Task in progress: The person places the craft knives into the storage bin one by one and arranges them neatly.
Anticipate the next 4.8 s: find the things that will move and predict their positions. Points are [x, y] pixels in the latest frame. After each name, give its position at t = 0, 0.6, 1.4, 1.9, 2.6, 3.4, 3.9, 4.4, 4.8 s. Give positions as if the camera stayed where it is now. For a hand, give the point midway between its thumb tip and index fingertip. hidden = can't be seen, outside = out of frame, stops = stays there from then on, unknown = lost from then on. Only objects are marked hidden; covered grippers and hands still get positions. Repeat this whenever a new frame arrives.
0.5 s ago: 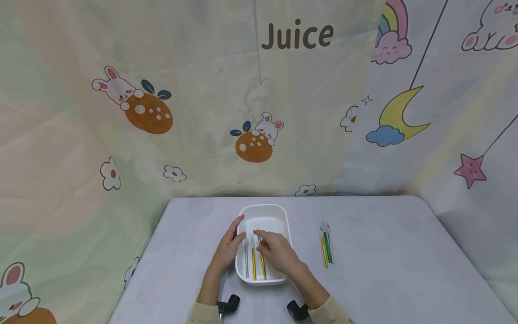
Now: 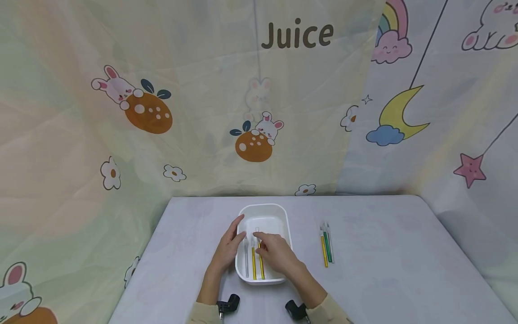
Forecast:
right hand: [256, 245] [253, 248] [253, 250] [253, 250] [253, 249] [257, 234] [270, 223] [293, 214] [304, 212]

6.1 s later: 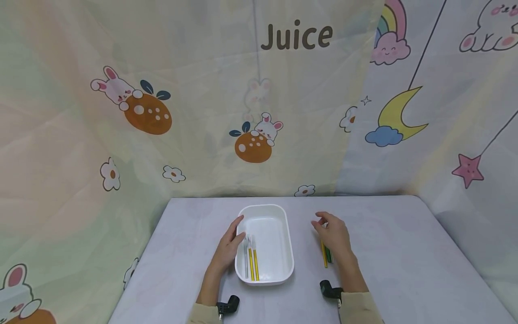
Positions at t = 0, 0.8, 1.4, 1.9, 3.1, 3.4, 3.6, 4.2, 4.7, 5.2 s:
gold craft knife: [323, 248] [323, 248] [320, 246] [321, 247] [317, 247] [317, 243] [316, 241] [312, 237] [309, 237] [298, 235]
right hand: [317, 220] [318, 228] [317, 232] [316, 233] [316, 233] [315, 227] [315, 225] [310, 220] [306, 218] [295, 218]

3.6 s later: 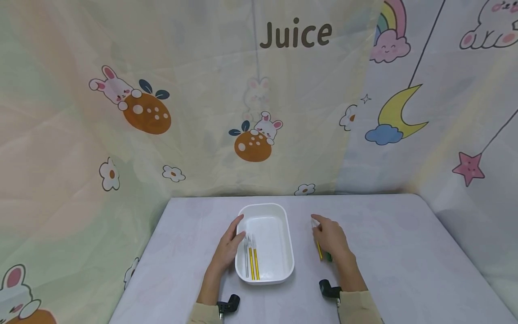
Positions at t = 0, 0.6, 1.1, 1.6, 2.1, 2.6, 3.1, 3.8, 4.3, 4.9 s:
gold craft knife: [316, 240] [312, 236] [310, 236] [298, 235] [290, 237] [288, 232] [280, 234] [270, 241] [267, 245] [263, 248]
right hand: [315, 224] [310, 219] [306, 217] [295, 217] [288, 218] [287, 216] [278, 219] [266, 226] [262, 231] [259, 235]

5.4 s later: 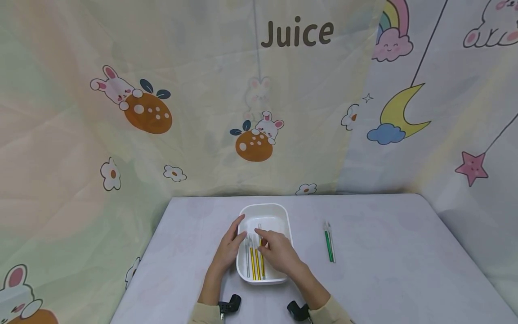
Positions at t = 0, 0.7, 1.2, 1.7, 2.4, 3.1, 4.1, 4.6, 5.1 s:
right hand: [258, 240] [257, 247] [258, 248] [258, 250] [258, 247] [262, 234] [293, 212] [304, 212] [312, 211]

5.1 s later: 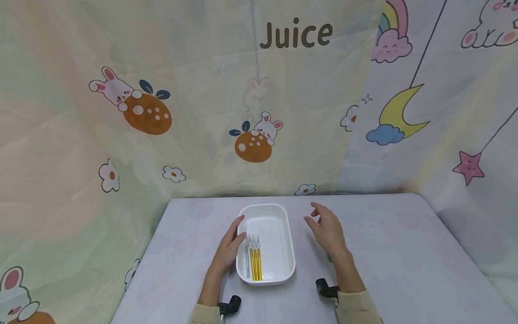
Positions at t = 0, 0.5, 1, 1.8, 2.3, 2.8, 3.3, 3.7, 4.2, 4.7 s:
green craft knife: [330, 258] [330, 258] [330, 258] [330, 258] [330, 258] [318, 249] [316, 250] [316, 248] [325, 250] [308, 244]
right hand: [311, 212] [317, 215] [322, 217] [323, 223] [323, 225] [318, 231] [316, 233] [316, 234] [317, 234] [310, 225]

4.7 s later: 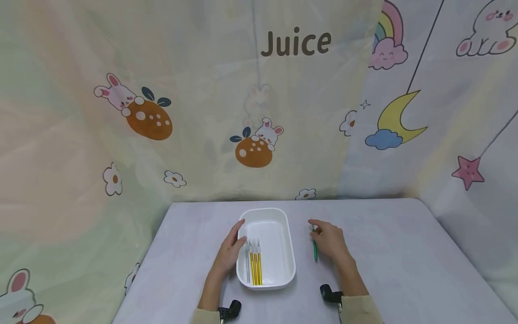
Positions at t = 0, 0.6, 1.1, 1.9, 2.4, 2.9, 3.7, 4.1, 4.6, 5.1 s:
green craft knife: [314, 243] [307, 238] [302, 236] [287, 240] [279, 243] [273, 246] [265, 251] [264, 253] [265, 257] [265, 261]
right hand: [312, 229] [305, 222] [299, 221] [284, 225] [275, 228] [269, 232] [260, 238] [259, 241] [259, 246] [259, 252]

